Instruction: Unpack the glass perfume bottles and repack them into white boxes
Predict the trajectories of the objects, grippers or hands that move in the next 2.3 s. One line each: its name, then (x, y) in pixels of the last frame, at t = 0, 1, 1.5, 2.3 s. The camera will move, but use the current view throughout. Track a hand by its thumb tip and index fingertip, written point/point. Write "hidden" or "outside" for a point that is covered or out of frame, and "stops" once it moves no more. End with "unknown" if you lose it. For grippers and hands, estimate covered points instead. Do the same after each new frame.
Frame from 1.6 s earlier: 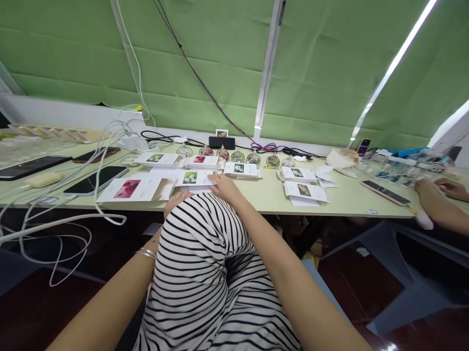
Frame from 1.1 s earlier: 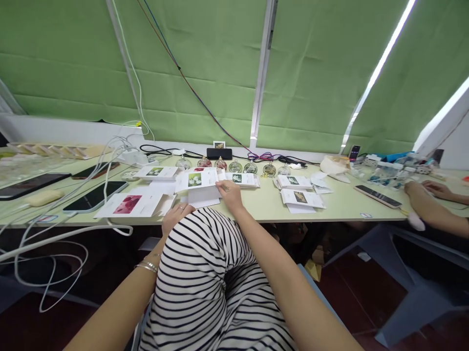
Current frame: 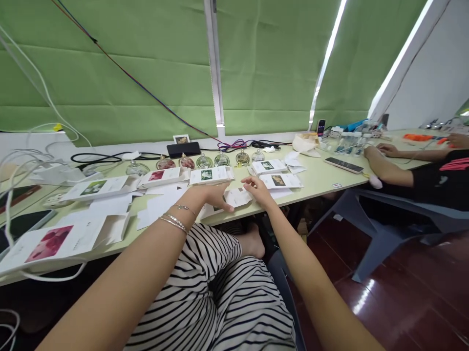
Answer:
white box with light green flower picture: (230, 199) (223, 195) (219, 193) (219, 194)
left hand: (234, 214)/(231, 183) (224, 206)/(225, 187) (221, 197)/(217, 185) (219, 203)/(211, 186)
right hand: (244, 186)/(241, 183) (243, 199)/(232, 183) (242, 196)/(233, 183) (242, 192)/(233, 186)

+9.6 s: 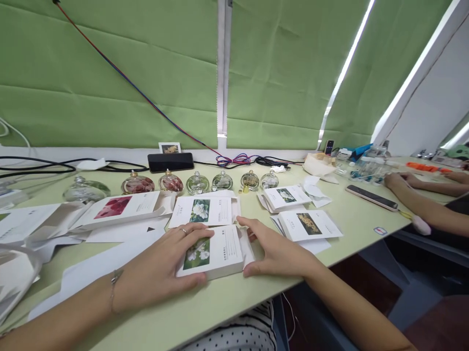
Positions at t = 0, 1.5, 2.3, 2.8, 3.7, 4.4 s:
white box with light green flower picture: (213, 252) (211, 257) (223, 256) (227, 256) (231, 283) (227, 294)
plain white cardboard box insert: (99, 270) (99, 270) (99, 270) (130, 302) (117, 298) (117, 298)
left hand: (207, 271)/(211, 235) (206, 276)/(214, 240) (100, 312)/(116, 252) (118, 336)/(140, 267) (172, 302)/(197, 266) (195, 347)/(219, 283)
right hand: (244, 279)/(238, 218) (243, 275)/(234, 242) (240, 282)/(233, 247) (241, 281)/(237, 247) (243, 326)/(228, 260) (242, 335)/(209, 288)

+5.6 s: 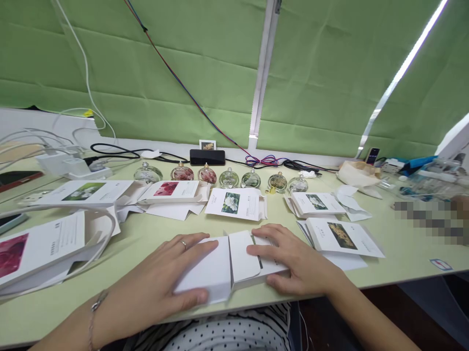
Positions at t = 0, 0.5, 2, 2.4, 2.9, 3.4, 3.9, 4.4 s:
white box with light green flower picture: (255, 256) (256, 257) (279, 226) (279, 226) (277, 228) (267, 238) (264, 237) (261, 240)
left hand: (208, 288)/(217, 245) (206, 315)/(218, 248) (189, 285)/(207, 245) (190, 283)/(204, 237) (191, 285)/(205, 238) (185, 290)/(204, 240) (184, 287)/(204, 237) (179, 286)/(198, 233)
right hand: (270, 278)/(247, 253) (269, 280)/(248, 253) (274, 270)/(251, 264) (268, 285)/(241, 275) (277, 234)/(271, 214) (264, 265)/(266, 216) (264, 259)/(268, 217) (266, 270)/(261, 223)

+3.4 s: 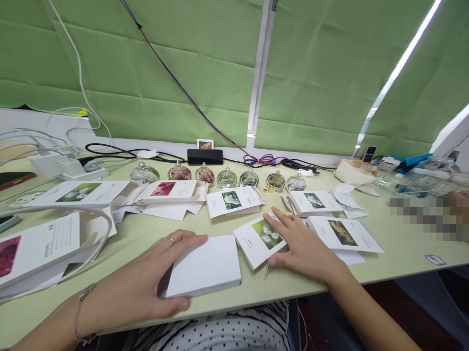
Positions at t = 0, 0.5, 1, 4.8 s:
white box with light green flower picture: (265, 237) (263, 235) (259, 239) (245, 263)
right hand: (263, 264)/(264, 215) (262, 258)/(266, 216) (264, 269)/(259, 222) (245, 313)/(241, 233)

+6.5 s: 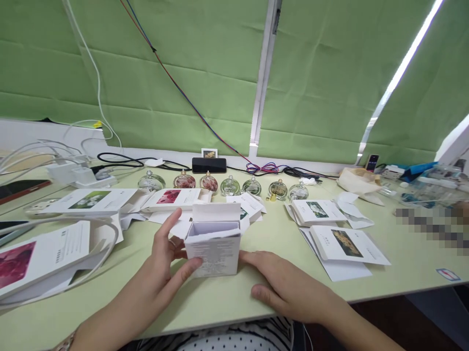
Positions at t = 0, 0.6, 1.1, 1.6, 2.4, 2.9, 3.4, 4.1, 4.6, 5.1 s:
white box with light green flower picture: (214, 250) (187, 247) (182, 240) (169, 249) (173, 221) stops
plain white cardboard box insert: (213, 231) (181, 232) (176, 227) (160, 229) (154, 201) stops
white box with dark green flower picture: (245, 210) (245, 210) (234, 209) stops
pale green glass perfume bottle: (230, 186) (230, 186) (230, 186) (230, 186) (230, 186) (228, 186) (228, 227) (226, 235) stops
left hand: (193, 256)/(177, 211) (164, 251)/(164, 235) (160, 243)/(164, 226) (176, 274)/(176, 255) unknown
right hand: (253, 296)/(237, 256) (248, 283)/(237, 269) (220, 243)/(214, 238) (185, 268)/(188, 251) (219, 190)/(213, 180) (225, 188)/(226, 179) (221, 229)/(221, 214) (219, 213)/(219, 200) (238, 194)/(232, 189) (234, 196)/(231, 194)

